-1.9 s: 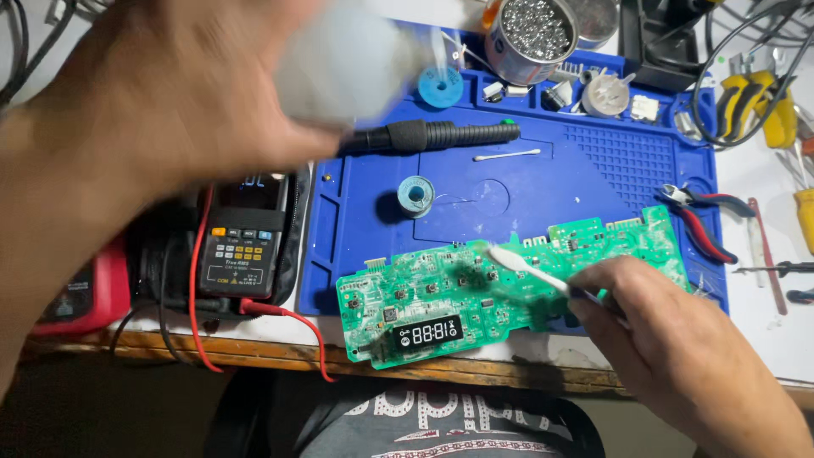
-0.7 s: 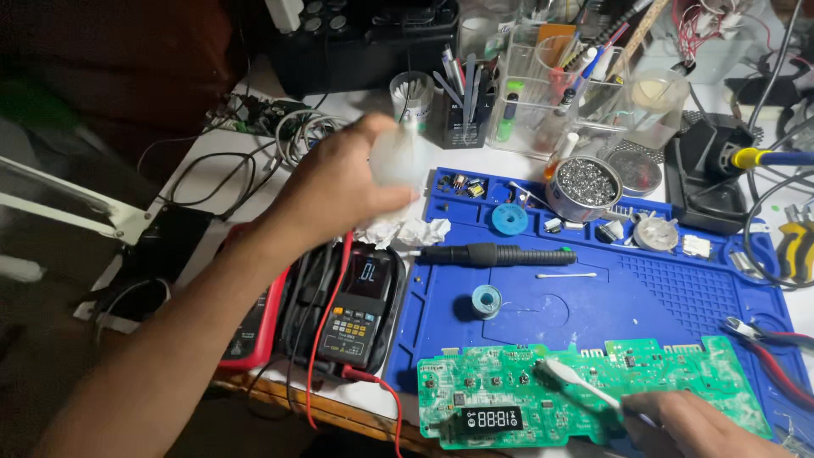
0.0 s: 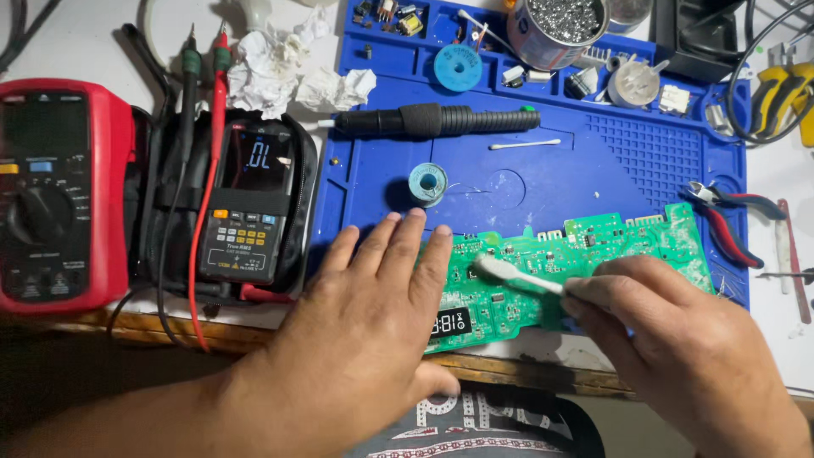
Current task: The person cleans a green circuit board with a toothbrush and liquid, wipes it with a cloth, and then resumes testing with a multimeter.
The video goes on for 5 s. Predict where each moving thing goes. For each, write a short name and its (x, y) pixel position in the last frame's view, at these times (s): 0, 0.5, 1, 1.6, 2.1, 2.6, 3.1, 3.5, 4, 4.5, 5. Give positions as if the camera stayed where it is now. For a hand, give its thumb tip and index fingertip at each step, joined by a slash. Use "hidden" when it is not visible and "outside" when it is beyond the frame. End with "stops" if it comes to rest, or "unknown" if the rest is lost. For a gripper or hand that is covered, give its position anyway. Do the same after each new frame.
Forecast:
white and purple toothbrush: (557, 289) (519, 291) (549, 287) (527, 277) (536, 287) (551, 283) (559, 289) (530, 269) (529, 260) (535, 264) (568, 276)
left hand: (458, 390)/(445, 232) (446, 358)/(440, 234) (439, 359)/(441, 233) (437, 361)/(445, 232) (432, 360)/(441, 231) (437, 361)/(444, 232) (438, 359)/(445, 230) (439, 360)/(447, 230) (437, 355)/(449, 228) (437, 358)/(444, 229) (382, 81)/outside
right hand: (581, 312)/(581, 294) (554, 310)/(550, 294) (564, 295)/(562, 282) (552, 292)/(553, 281) (560, 292)/(553, 281) (570, 291)/(565, 280) (573, 297)/(573, 286) (555, 289)/(559, 282) (555, 274)/(567, 275) (556, 282)/(555, 278) (587, 290)/(587, 282)

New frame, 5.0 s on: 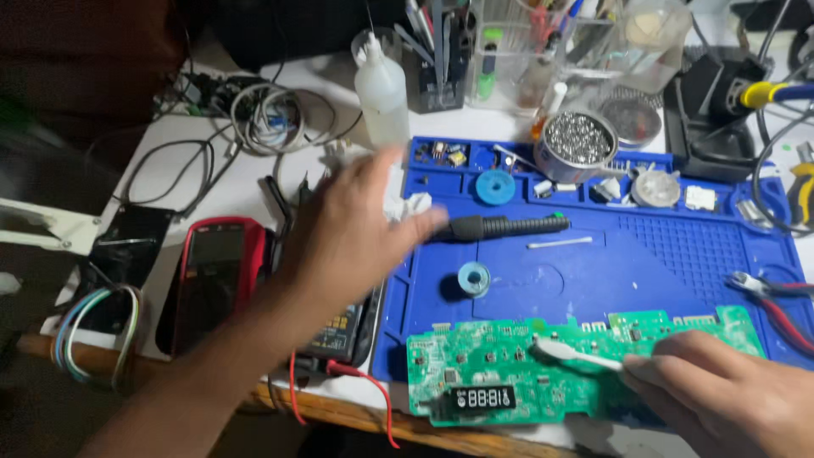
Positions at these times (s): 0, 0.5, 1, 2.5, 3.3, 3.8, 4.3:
translucent squeeze bottle: (383, 95) (393, 86) (479, 250) hidden hidden hidden hidden
white and purple toothbrush: (613, 364) (621, 362) (623, 365) (634, 389) (588, 363) (589, 369) (594, 347)
green circuit board: (579, 369) (579, 369) (579, 369) (579, 369) (564, 370) (553, 366) (551, 366)
left hand: (438, 214)/(403, 151) (424, 105)/(371, 78) (454, 229)/(454, 187) (464, 256)/(435, 159) (475, 422)/(487, 335) (469, 373)/(485, 335) (467, 368)/(483, 336)
right hand: (633, 378)/(633, 371) (644, 381)/(641, 372) (640, 374)/(645, 370) (655, 404)/(653, 390) (608, 372)/(603, 362) (605, 379)/(598, 363) (604, 355)/(609, 348)

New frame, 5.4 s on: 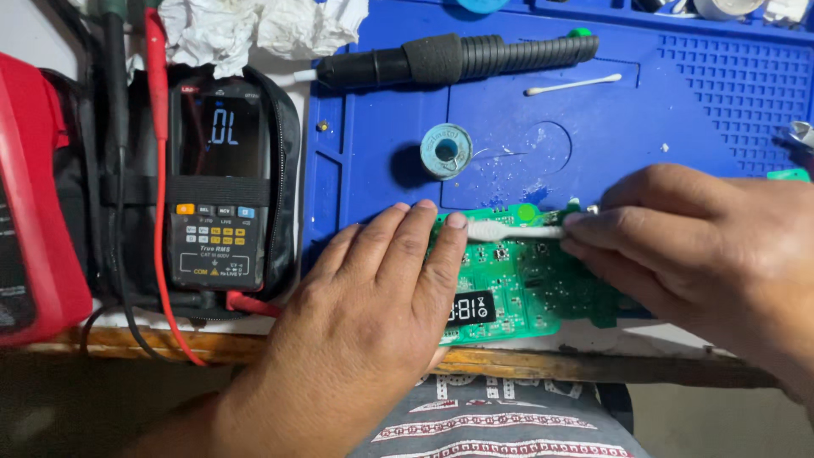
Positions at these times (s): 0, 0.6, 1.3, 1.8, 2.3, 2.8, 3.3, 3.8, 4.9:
white and purple toothbrush: (557, 233) (602, 251) (550, 258) (589, 276) (632, 228) (594, 211) (532, 247) (586, 271) (619, 97)
crumpled white wiping tissue: (312, 25) (312, 25) (312, 25) (312, 25) (312, 25) (312, 25) (312, 25) (312, 25) outside
green circuit board: (560, 267) (566, 268) (555, 276) (564, 267) (569, 266) (568, 266) (551, 276) (566, 265) (581, 266)
left hand: (437, 277)/(456, 220) (441, 279)/(462, 223) (438, 285)/(460, 223) (436, 290)/(464, 223) (437, 298)/(467, 227) (432, 280)/(464, 223) (439, 303)/(455, 204) (427, 277)/(458, 204) (455, 346)/(458, 210)
right hand: (575, 239)/(576, 228) (625, 267)/(620, 244) (567, 267)/(565, 256) (624, 287)/(616, 263) (648, 243)/(646, 221) (605, 218)/(617, 216) (552, 256)/(551, 242) (606, 286)/(601, 266) outside

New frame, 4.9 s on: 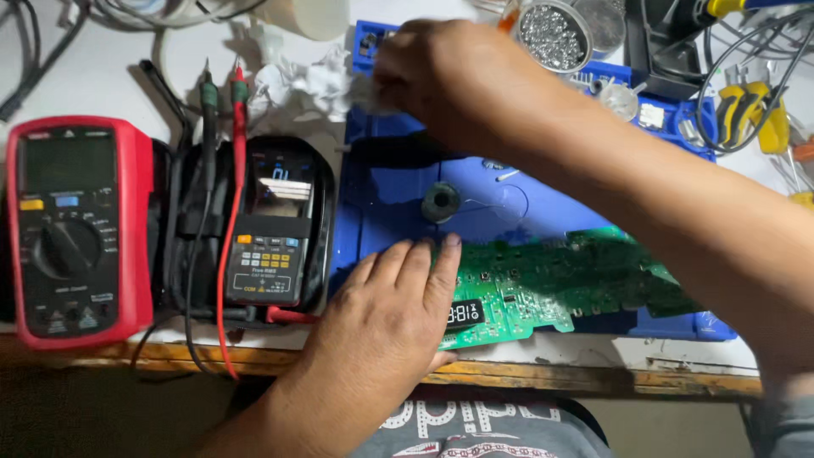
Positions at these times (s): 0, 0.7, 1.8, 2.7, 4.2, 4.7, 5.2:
crumpled white wiping tissue: (350, 89) (488, 245) (502, 271) (484, 233) (471, 282) (477, 278) (481, 274)
green circuit board: (541, 282) (523, 292) (522, 301) (520, 293) (502, 307) (501, 315) (507, 307)
left hand: (448, 358)/(452, 236) (427, 288)/(450, 239) (427, 290)/(452, 238) (426, 289)/(452, 238) (438, 352)/(451, 228) (437, 351)/(453, 222) (432, 311)/(454, 223)
right hand: (384, 96)/(392, 87) (530, 268)/(505, 247) (542, 284)/(513, 289) (499, 242)/(512, 242) (461, 263)/(470, 259) (435, 274)/(462, 263) (459, 243)/(484, 244)

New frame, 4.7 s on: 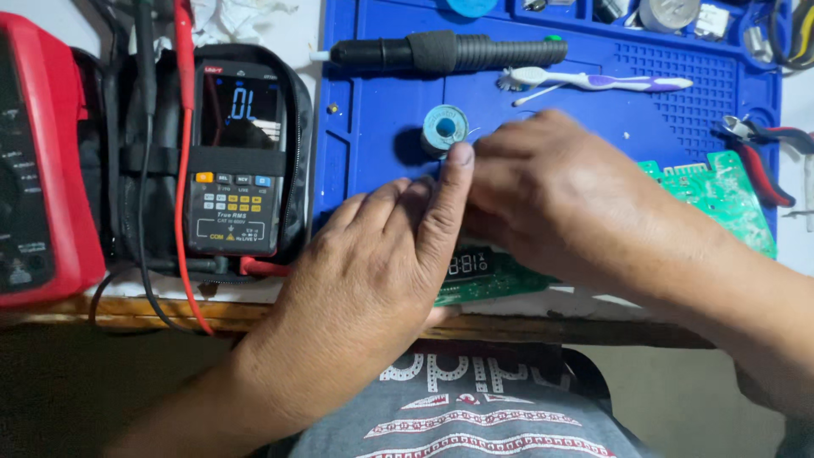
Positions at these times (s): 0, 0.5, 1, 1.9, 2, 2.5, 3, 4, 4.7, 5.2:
crumpled white wiping tissue: (488, 226) (493, 221) (498, 216) (560, 141) (542, 187) (629, 165) (643, 276) (319, 15) stops
red multimeter probe: (183, 36) (183, 36) (183, 36) (183, 36) (183, 36) (183, 36) (183, 36) (183, 36) outside (550, 351)
black multimeter probe: (145, 38) (145, 38) (145, 38) (145, 38) (145, 38) (145, 38) (145, 38) (145, 38) (385, 240) (546, 376)
green circuit board: (515, 267) (523, 258) (522, 253) (546, 235) (544, 241) (555, 234) (567, 249) stops
left hand: (442, 307)/(462, 154) (436, 264)/(463, 156) (441, 292)/(464, 157) (447, 314)/(463, 160) (449, 316)/(462, 161) (453, 334)/(472, 170) (577, 422)/(548, 289) outside (92, 87)/(67, 46) (507, 450)/(518, 364)
right hand: (439, 220)/(471, 207) (469, 184)/(498, 184) (470, 192)/(487, 186) (560, 161)/(588, 161) (537, 199)/(565, 195) (617, 178)/(650, 178) (663, 321)/(680, 282) (644, 257)/(642, 227) (659, 287)/(663, 266) (564, 406)/(619, 421)

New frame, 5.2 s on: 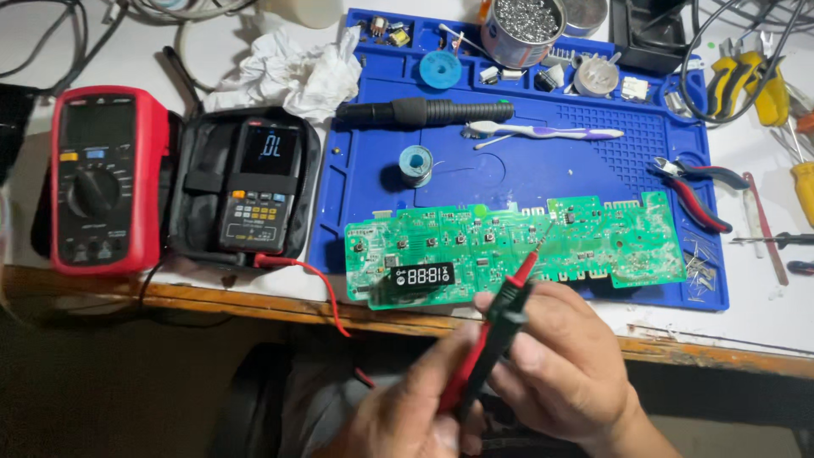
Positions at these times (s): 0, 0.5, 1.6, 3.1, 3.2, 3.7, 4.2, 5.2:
red multimeter probe: (490, 324) (562, 309) (493, 262) (389, 270) (388, 268) (389, 264) (389, 263) (440, 273)
black multimeter probe: (490, 350) (591, 307) (543, 281) (548, 319) (547, 318) (543, 318) (539, 312) (540, 307)
left hand: (457, 417)/(460, 331) (505, 385)/(539, 344) (474, 259)/(494, 270) (437, 252)/(424, 211) (435, 250)/(425, 212) (431, 249)/(427, 216) (431, 250)/(426, 214) (480, 266)/(481, 227)
right hand: (495, 364)/(515, 349) (536, 358)/(544, 295) (531, 297)/(504, 292) (511, 308)/(514, 281) (510, 306)/(511, 280) (504, 307)/(507, 282) (499, 296)/(503, 279) (486, 273)/(499, 274)

